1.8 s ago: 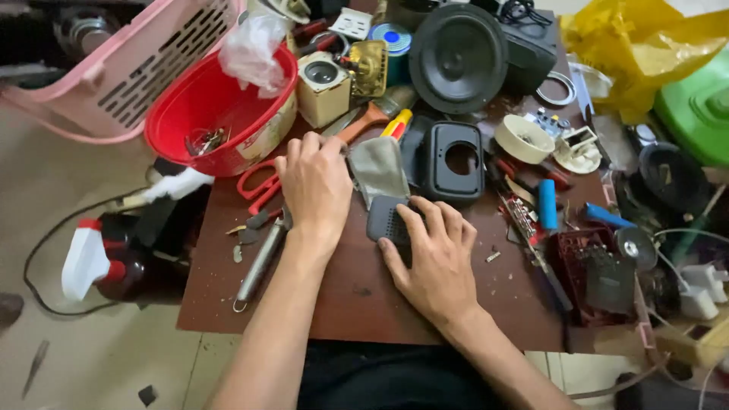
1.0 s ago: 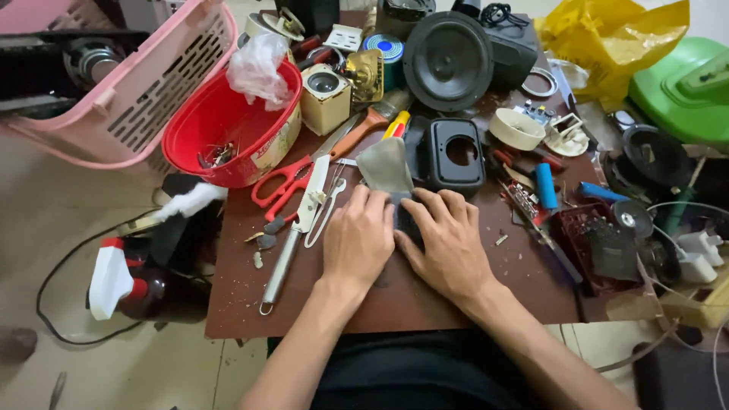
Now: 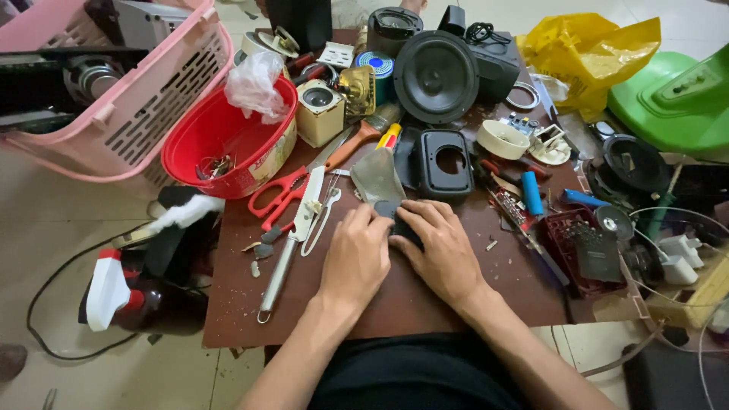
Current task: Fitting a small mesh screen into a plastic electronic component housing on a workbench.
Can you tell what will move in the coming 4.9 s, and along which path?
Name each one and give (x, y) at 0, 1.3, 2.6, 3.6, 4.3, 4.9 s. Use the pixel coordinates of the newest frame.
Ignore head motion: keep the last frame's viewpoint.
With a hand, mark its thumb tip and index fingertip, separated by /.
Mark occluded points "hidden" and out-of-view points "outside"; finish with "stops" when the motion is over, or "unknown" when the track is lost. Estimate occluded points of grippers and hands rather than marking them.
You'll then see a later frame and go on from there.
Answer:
light grey mesh sheet: (377, 177) (377, 177) (377, 177) (377, 177) (377, 177) (384, 191)
left hand: (384, 231)/(392, 226) (379, 218)/(382, 210) (380, 211)/(382, 204) (378, 231)/(382, 226) (378, 243)/(383, 235) (385, 230)/(388, 227)
right hand: (391, 238)/(398, 210) (396, 239)/(398, 212) (395, 239)/(396, 213) (395, 238)/(397, 212) (394, 238)/(396, 210) (405, 243)/(415, 214)

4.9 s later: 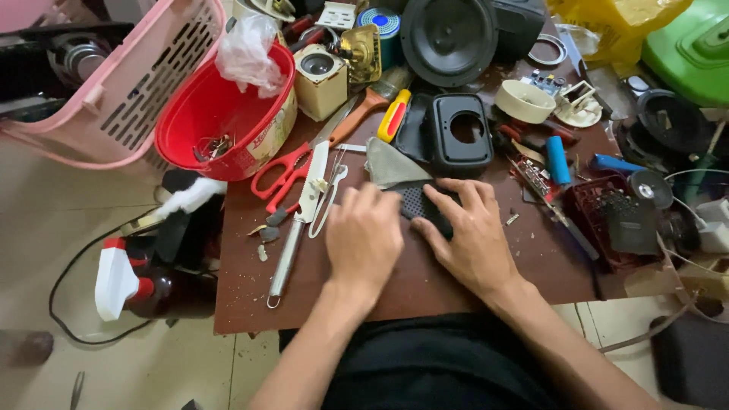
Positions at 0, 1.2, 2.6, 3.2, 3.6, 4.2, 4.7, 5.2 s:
dark grey perforated plastic cover: (420, 205) (423, 247) (419, 202) (421, 201) (419, 201) (421, 198) (422, 196) (421, 204)
light grey mesh sheet: (391, 166) (397, 205) (360, 181) stops
left hand: (394, 208)/(397, 205) (375, 183)/(382, 176) (385, 210)/(393, 203) (382, 201)/(386, 195) (390, 209)/(392, 204) (387, 202)/(391, 195) (398, 209)/(410, 199) (382, 207)/(386, 200)
right hand: (416, 220)/(425, 189) (424, 273)/(428, 236) (408, 219)/(429, 201) (408, 218)/(431, 198) (408, 218)/(432, 199) (413, 211)/(433, 195) (418, 209)/(433, 195) (414, 219)/(434, 201)

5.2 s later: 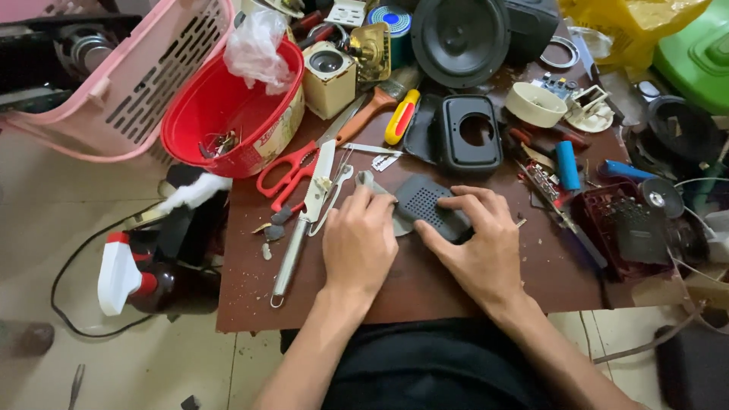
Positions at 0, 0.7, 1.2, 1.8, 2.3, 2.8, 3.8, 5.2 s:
light grey mesh sheet: (370, 186) (369, 187) (364, 179) (397, 229) (354, 186) (340, 193) (340, 191) (350, 183)
left hand: (389, 209)/(394, 202) (410, 229)/(411, 220) (391, 201)/(396, 195) (392, 199)/(397, 193) (393, 195)/(401, 188) (392, 197)/(397, 190) (388, 198)/(394, 192) (398, 215)/(402, 211)
right hand: (422, 222)/(443, 203) (421, 232)/(439, 210) (422, 231)/(438, 210) (424, 243)/(444, 184) (422, 243)/(441, 191) (423, 237)/(438, 184) (421, 223)/(428, 209) (423, 223)/(448, 186)

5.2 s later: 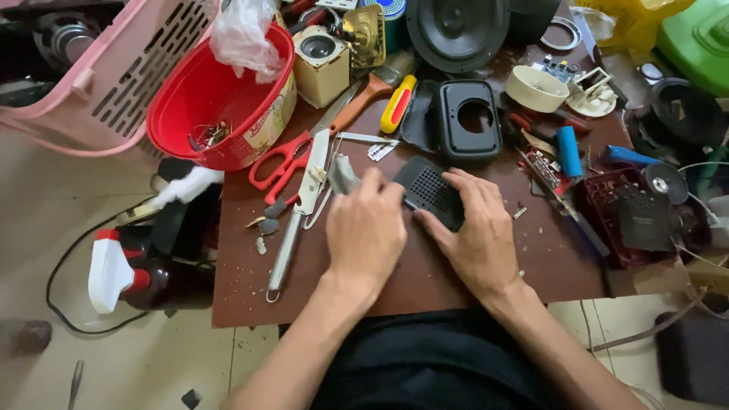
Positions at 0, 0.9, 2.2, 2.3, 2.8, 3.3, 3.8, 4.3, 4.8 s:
dark grey perforated plastic cover: (429, 191) (426, 188) (425, 192) (423, 191) (429, 201) (448, 197) (431, 200) (429, 206) (429, 206)
light grey mesh sheet: (344, 174) (352, 175) (360, 179) (356, 176) (351, 177) (344, 177) (336, 177) stops
left hand: (394, 206)/(398, 202) (402, 207)/(409, 201) (407, 209)/(414, 207) (400, 207)/(407, 203) (392, 168)/(380, 185) (371, 147)/(365, 139) (301, 150)/(303, 145) (185, 139)/(225, 153) (287, 164)/(307, 182)
right hand: (420, 213)/(445, 176) (417, 211)/(445, 171) (434, 223)/(448, 180) (430, 223)/(448, 181) (426, 216)/(460, 186) (452, 195)/(463, 199) (444, 204)/(465, 177) (347, 294)/(346, 256) (411, 324)/(411, 319)

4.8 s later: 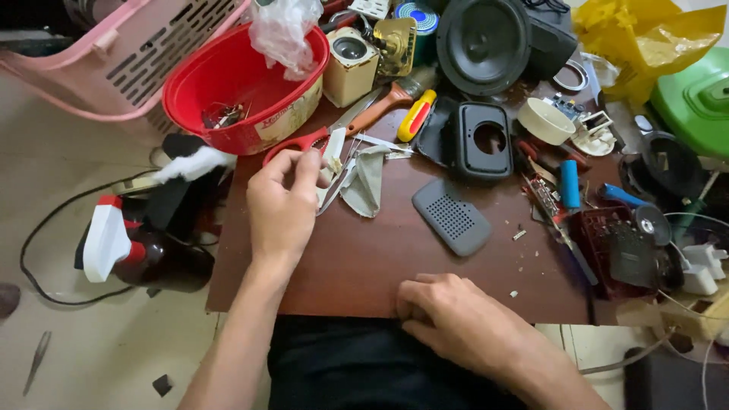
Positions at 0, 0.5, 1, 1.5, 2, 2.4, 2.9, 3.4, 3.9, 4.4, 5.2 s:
dark grey perforated plastic cover: (451, 216) (451, 216) (451, 216) (443, 202) (458, 210) (460, 215) (461, 178) (454, 181) (453, 183) (457, 182) (459, 181)
left hand: (314, 154)/(329, 175) (377, 185)/(379, 204) (397, 199)/(402, 207) (395, 197)/(393, 197) (393, 178)/(383, 173) (393, 189)/(382, 180) (394, 190)/(387, 182) (419, 192)/(418, 187) (420, 203)/(422, 201) (423, 195)/(425, 197) (424, 198)/(426, 203)
right hand: (409, 328)/(410, 323) (413, 334)/(410, 325) (429, 247)/(422, 239) (433, 191)/(434, 178) (456, 219)/(464, 205) (442, 240)/(475, 204) (459, 173)/(457, 166) (453, 174)/(452, 173) (454, 175)/(451, 175) (460, 173)/(457, 173) (461, 173)/(458, 174)

